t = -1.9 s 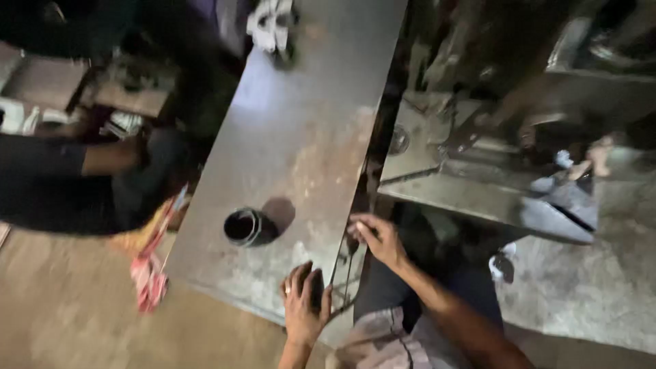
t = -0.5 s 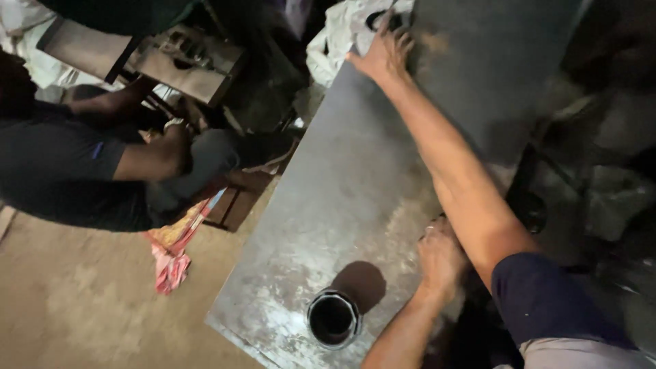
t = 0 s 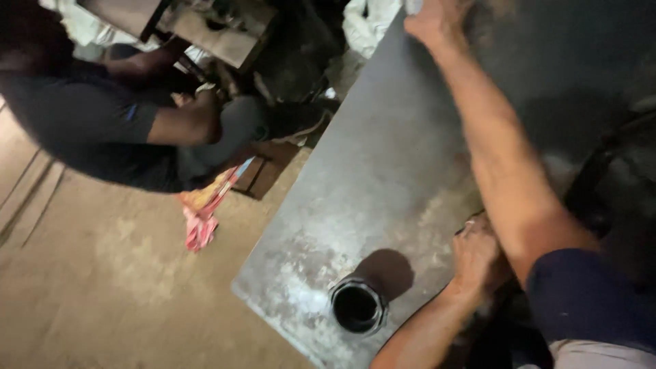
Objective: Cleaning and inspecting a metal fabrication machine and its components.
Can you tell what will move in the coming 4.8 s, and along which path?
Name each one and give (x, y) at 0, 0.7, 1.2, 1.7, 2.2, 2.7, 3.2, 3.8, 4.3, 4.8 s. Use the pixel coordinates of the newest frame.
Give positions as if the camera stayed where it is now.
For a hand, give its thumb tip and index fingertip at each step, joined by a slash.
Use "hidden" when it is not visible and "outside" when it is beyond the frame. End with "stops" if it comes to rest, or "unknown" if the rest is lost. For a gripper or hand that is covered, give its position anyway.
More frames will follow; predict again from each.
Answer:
stack of V-shaped metal plates: outside outside (399, 30) (460, 142) (477, 169) (474, 184) (475, 181) (461, 179) (445, 168) (428, 154)
stack of V-shaped metal plates: hidden hidden (448, 15) (598, 142) outside outside outside outside outside outside
left hand: (507, 241)/(505, 228) (513, 229)/(502, 213) (499, 209)/(493, 205) (460, 196)/(433, 187) (477, 169)/(468, 167) (460, 171)/(473, 177) (476, 175)/(475, 172) (477, 177)/(481, 169) (472, 175)/(481, 165) (481, 166)/(490, 154)

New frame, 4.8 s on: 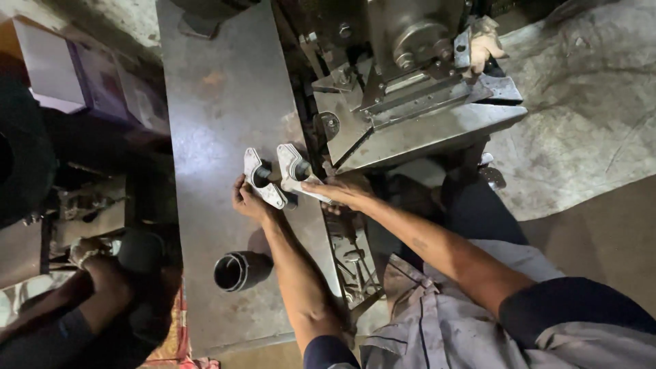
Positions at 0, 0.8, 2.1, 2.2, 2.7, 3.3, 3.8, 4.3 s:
stack of V-shaped metal plates: (256, 180) (263, 183) (249, 173) (240, 186) stops
stack of V-shaped metal plates: (293, 172) (340, 155) (345, 145) (341, 134) (338, 124) (324, 111) (317, 126) (304, 133)
V-shaped metal plate: hidden hidden hidden hidden hidden (351, 180) (400, 187) (402, 192)
left hand: (247, 185)/(246, 174) (249, 187)/(248, 177) (260, 165)/(250, 158) (305, 143)/(287, 134) (340, 131)/(333, 127) (321, 125)/(315, 119) (313, 137)/(306, 131) (300, 145)/(291, 133)
right hand: (307, 188)/(316, 201) (349, 177)/(358, 183) (352, 173)/(353, 181) (349, 169)/(348, 177) (349, 157)/(347, 154) (371, 178)/(372, 180) (398, 205)/(387, 205) (421, 199)/(412, 200)

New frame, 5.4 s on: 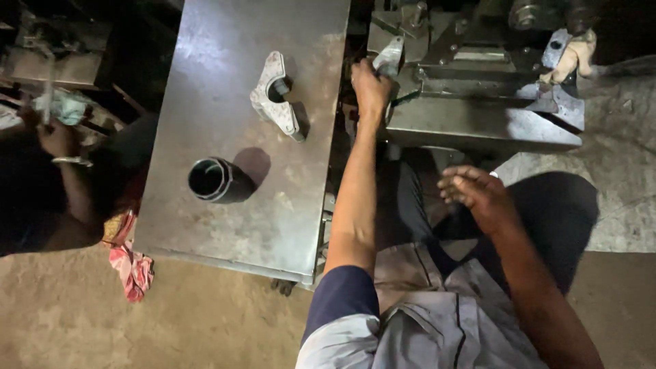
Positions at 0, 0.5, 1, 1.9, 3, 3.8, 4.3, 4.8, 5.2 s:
stack of V-shaped metal plates: (387, 59) (389, 67) (408, 76) (385, 70) (368, 59) stops
V-shaped metal plate: (439, 169) (410, 191) hidden hidden (435, 83) (432, 58) (429, 60) (450, 65) (489, 58)
left hand: (380, 75)/(373, 57) (381, 83)/(373, 64) (395, 95)/(390, 79) (364, 74)/(360, 78) (423, 112)/(420, 115) (434, 175)/(435, 175) (421, 159)/(422, 153) (417, 68)/(429, 48) (450, 89)/(449, 91)
right hand: (458, 181)/(446, 175) (432, 192)/(423, 189) (430, 184)/(419, 180) (422, 187)/(415, 185) (441, 101)/(439, 114) (438, 73)/(437, 88) (444, 68)/(436, 82) (479, 81)/(466, 80) (474, 95)/(468, 87)

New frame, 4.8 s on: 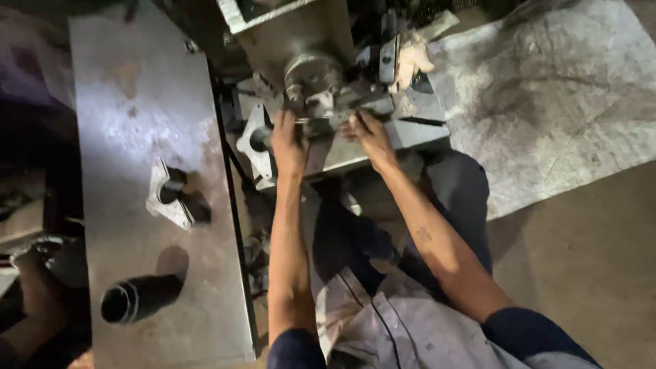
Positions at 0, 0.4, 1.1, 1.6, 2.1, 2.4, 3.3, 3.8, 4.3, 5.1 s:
V-shaped metal plate: (323, 115) (349, 97) (363, 86) (354, 84) (362, 84) (472, 67) hidden hidden hidden hidden
V-shaped metal plate: hidden hidden hidden (257, 110) (281, 140) (323, 136) (324, 114) (324, 115) (335, 101) (367, 88)
left hand: (298, 128)/(296, 111) (332, 135)/(334, 135) (328, 169)/(327, 169) (255, 127)/(238, 144) (275, 137)/(269, 149) (316, 136)/(314, 152) (315, 110)/(316, 126) (324, 147)/(320, 148) (296, 118)/(293, 117) (337, 168)/(340, 166)
right hand: (352, 118)/(345, 118) (354, 131)/(344, 128) (351, 123)/(354, 111) (360, 116)/(355, 110) (382, 102)/(372, 90) (486, 61)/(492, 55) (341, 132)/(337, 143) (340, 126)/(336, 133) (347, 108)/(346, 102) (365, 132)/(357, 125)

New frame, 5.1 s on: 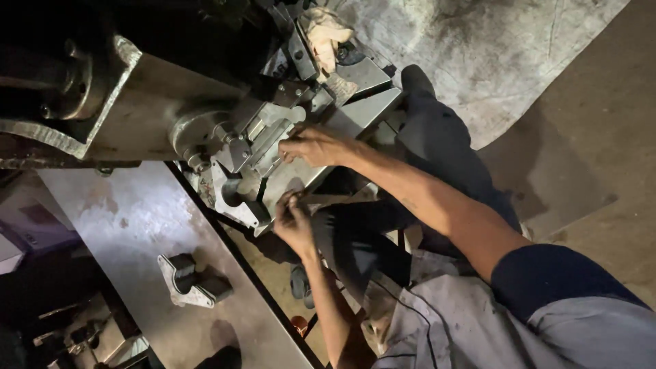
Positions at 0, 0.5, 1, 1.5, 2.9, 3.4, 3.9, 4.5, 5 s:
V-shaped metal plate: (275, 117) (276, 117) (265, 124) (307, 80) hidden hidden hidden hidden hidden
V-shaped metal plate: hidden hidden (219, 189) (243, 197) (258, 161) (268, 151) (281, 129) (274, 122) (266, 138)
left hand: (292, 197)/(294, 193) (222, 213)/(210, 223) (223, 204)/(222, 221) (237, 205)/(239, 211) (278, 195)/(280, 196) (260, 176)/(250, 161) (291, 170)/(294, 165) (254, 209)/(249, 207) (229, 207)/(224, 226)
right hand: (298, 154)/(285, 154) (297, 154)/(283, 155) (273, 155)/(261, 125) (325, 79)/(318, 68) (279, 166)/(282, 170) (289, 150)/(289, 152) (292, 167)/(283, 170) (298, 155)/(278, 157) (284, 150)/(269, 125)

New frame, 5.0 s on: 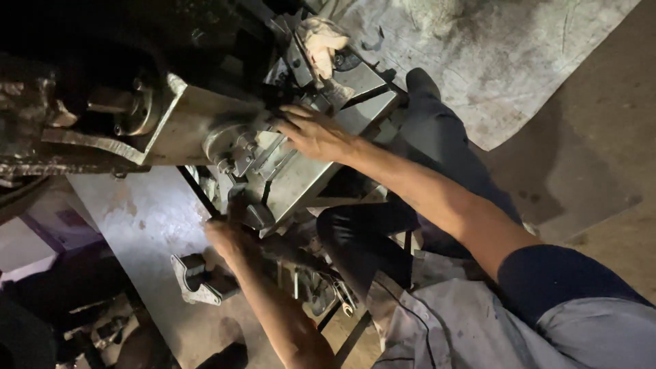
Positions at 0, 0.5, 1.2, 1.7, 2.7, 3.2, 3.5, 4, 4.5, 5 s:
V-shaped metal plate: (269, 133) (330, 60) hidden hidden hidden hidden hidden hidden hidden hidden
V-shaped metal plate: (226, 193) (278, 181) (266, 161) (266, 161) (278, 123) (277, 114) (276, 114) (275, 128) (320, 61) hidden
V-shaped metal plate: hidden hidden hidden hidden hidden hidden hidden (228, 193) (271, 181) (262, 163)
left hand: (234, 202)/(229, 220) (267, 185)/(277, 195) (254, 162)/(267, 173) (295, 191)/(280, 188) (293, 173)/(290, 162) (286, 195)/(287, 188) (237, 211)/(233, 209) (238, 206)/(235, 224) (266, 189)/(266, 194) (258, 162)/(265, 170)
right hand: (287, 145)/(271, 120) (336, 47)/(334, 44) (285, 169)/(289, 173) (284, 153)/(288, 163) (290, 165)/(283, 166) (294, 158)/(285, 160) (294, 159)/(283, 161) (289, 148)/(276, 124) (330, 56)/(324, 61) (283, 173)/(290, 180)

